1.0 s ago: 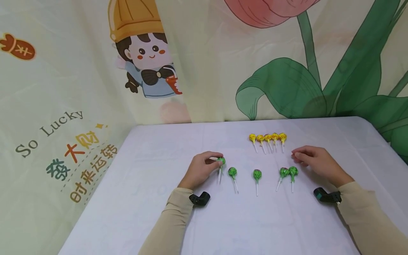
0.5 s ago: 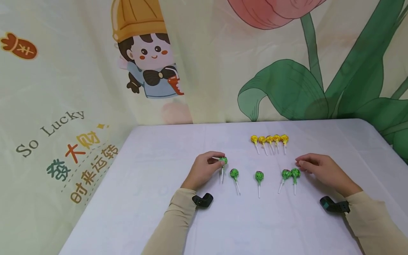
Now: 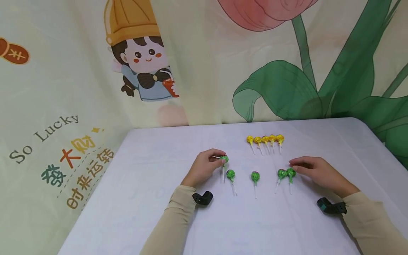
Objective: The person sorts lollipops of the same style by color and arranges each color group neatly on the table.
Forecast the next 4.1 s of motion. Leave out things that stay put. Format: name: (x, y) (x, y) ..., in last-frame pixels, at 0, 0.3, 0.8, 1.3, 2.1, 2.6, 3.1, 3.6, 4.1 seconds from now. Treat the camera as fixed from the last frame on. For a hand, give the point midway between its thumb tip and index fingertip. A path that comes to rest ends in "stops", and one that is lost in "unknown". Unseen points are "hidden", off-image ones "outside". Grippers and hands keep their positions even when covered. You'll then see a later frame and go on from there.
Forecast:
green lollipop: (224, 161) (230, 157) (236, 154) (241, 153) (247, 152) (250, 152) (251, 153) (254, 155) (255, 156)
left hand: (214, 157) (220, 153) (226, 150) (231, 149) (236, 148) (238, 148) (240, 149) (242, 150) (244, 151)

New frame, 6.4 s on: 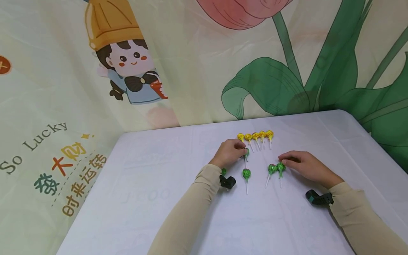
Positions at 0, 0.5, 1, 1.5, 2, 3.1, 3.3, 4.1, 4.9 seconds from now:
green lollipop: (280, 169) (280, 169) (280, 169) (280, 169) (280, 169) (281, 169) (281, 168) (284, 160) (276, 150)
left hand: (235, 149) (227, 148) (214, 150) (212, 156) (211, 162) (212, 168) stops
right hand: (267, 159) (268, 162) (270, 164) (269, 165) (268, 165) (268, 165) (269, 164) (271, 157) (263, 147)

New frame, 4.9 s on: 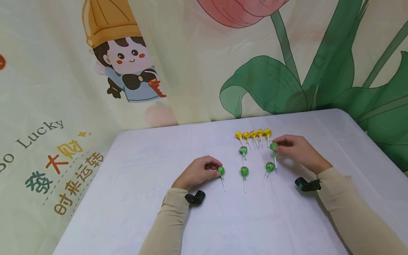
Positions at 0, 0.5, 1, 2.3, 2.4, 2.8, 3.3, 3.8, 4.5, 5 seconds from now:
green lollipop: (274, 149) (266, 149) (261, 149) (251, 152) stops
right hand: (261, 145) (254, 144) (248, 145) (238, 149) (238, 149) (238, 149) (238, 148) (244, 145) (248, 147) (253, 152)

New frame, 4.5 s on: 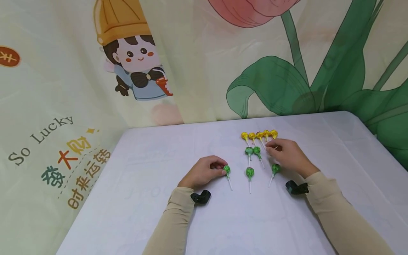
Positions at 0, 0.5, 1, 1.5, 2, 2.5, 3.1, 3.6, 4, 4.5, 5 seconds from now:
green lollipop: (227, 171) (227, 170) (224, 164) (222, 160) (223, 159) (231, 151) (241, 145) (252, 144) (256, 144) (259, 144) (263, 145)
left hand: (216, 168) (216, 167) (213, 161) (211, 158) (212, 156) (220, 148) (229, 142) (240, 141) (244, 140) (248, 141) (251, 142)
right hand: (254, 147) (259, 153) (264, 158) (264, 161) stops

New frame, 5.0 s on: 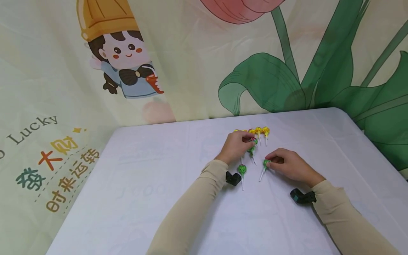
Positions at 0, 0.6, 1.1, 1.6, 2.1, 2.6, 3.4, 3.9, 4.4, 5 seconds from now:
green lollipop: (254, 142) (257, 142) (257, 145) (258, 147) (258, 147) (263, 149) (264, 146) (264, 147) (261, 147) (258, 146)
left hand: (243, 140) (245, 139) (245, 141) (247, 143) (247, 144) (247, 143) (253, 144) (254, 145) (251, 145) (248, 144)

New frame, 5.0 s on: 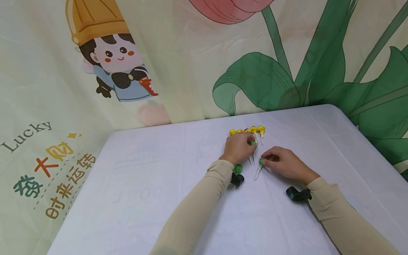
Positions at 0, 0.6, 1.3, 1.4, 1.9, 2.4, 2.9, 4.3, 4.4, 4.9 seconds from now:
left hand: (243, 143) (242, 143) (243, 142) (242, 142) (242, 142) (242, 143) (242, 139) (226, 153) (226, 154) (226, 158)

